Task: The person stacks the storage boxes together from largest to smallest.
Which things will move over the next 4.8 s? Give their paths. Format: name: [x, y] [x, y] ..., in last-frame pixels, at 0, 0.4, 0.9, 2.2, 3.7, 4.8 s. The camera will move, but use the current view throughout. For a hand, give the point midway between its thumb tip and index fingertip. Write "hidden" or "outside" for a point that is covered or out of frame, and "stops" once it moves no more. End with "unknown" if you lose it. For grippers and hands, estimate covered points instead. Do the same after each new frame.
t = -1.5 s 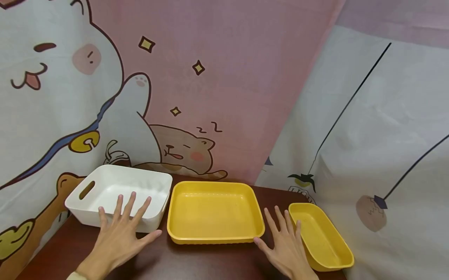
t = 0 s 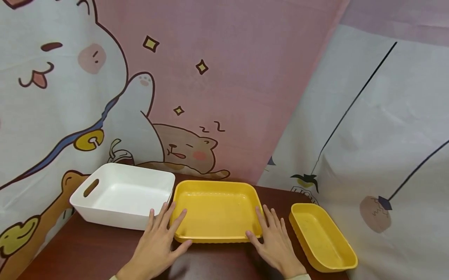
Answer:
large yellow tray: [217, 212] [217, 212] [217, 212] [216, 211] [213, 216] [212, 220]
left hand: [193, 226] [197, 231] [187, 223] [180, 221] [175, 224] [172, 229]
right hand: [257, 220] [256, 221] [259, 219] [263, 220] [267, 226] [266, 233]

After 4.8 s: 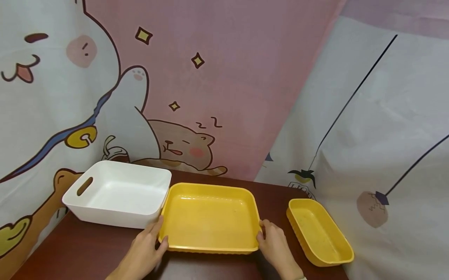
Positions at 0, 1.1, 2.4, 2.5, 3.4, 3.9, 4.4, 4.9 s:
large yellow tray: [210, 219] [210, 223] [219, 220] stops
left hand: [169, 227] [169, 231] [164, 225] [163, 224] [140, 214] [122, 206] [101, 200] [87, 197]
right hand: [264, 229] [265, 236] [257, 222] [253, 221] [222, 215] [206, 211] [190, 207] [174, 204]

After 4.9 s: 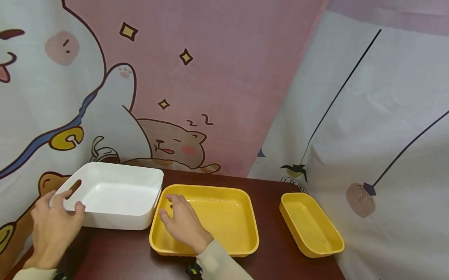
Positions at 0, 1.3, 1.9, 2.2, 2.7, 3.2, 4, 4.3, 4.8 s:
white storage box with handles: [109, 195] [109, 195] [109, 195] [109, 195] [109, 196] [109, 196] [107, 187] [107, 183] [116, 183]
left hand: [75, 200] [61, 199] [60, 199] [60, 199] [61, 199] [60, 200] [55, 194] [52, 192] [62, 193]
right hand: [166, 204] [154, 201] [153, 202] [153, 203] [152, 204] [153, 204] [158, 196] [158, 192] [169, 190]

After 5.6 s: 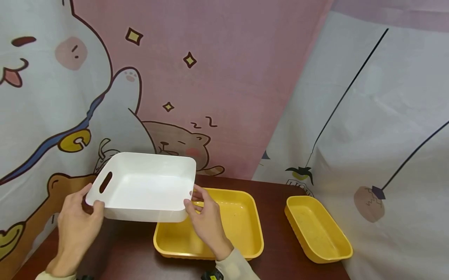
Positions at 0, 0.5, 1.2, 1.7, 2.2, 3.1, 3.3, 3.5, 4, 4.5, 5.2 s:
white storage box with handles: [142, 187] [154, 187] [162, 189] [169, 190] [178, 191] [193, 196] [195, 197] [199, 199] [203, 203] [205, 206] [205, 209]
left hand: [94, 193] [108, 194] [118, 196] [126, 197] [134, 197] [148, 200] [151, 201] [155, 203] [161, 207] [164, 209] [165, 211]
right hand: [192, 193] [205, 194] [214, 197] [221, 200] [230, 196] [245, 199] [247, 200] [250, 202] [254, 206] [255, 208] [254, 210]

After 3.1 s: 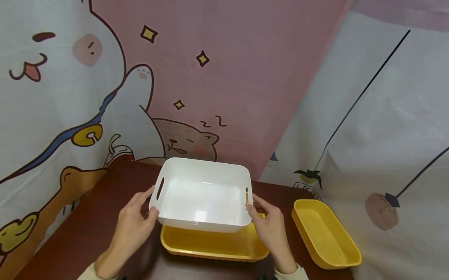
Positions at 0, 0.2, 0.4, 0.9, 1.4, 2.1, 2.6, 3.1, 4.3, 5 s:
white storage box with handles: [202, 195] [204, 196] [208, 198] [212, 203] [213, 206] [213, 208] [214, 210] [216, 211] stops
left hand: [158, 197] [161, 198] [164, 200] [170, 204] [172, 207] [173, 209] [176, 210] [177, 210] stops
right hand: [254, 200] [256, 201] [259, 203] [262, 208] [263, 210] [261, 212] [262, 212] [262, 215] [262, 216] [265, 218]

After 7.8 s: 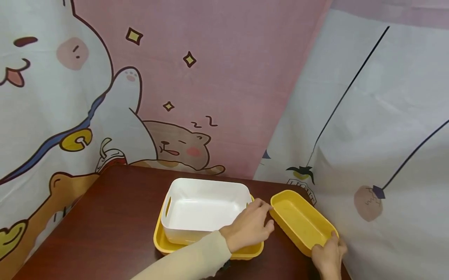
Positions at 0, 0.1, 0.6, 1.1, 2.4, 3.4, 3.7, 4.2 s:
small yellow tray: [303, 222] [301, 223] [294, 226] [295, 228] [299, 210] [270, 195] [258, 194] [238, 196]
left hand: [277, 217] [279, 218] [286, 222] unknown
right hand: [336, 243] [335, 242] [334, 241] [334, 242] [340, 223] [310, 206] [300, 201] [281, 197]

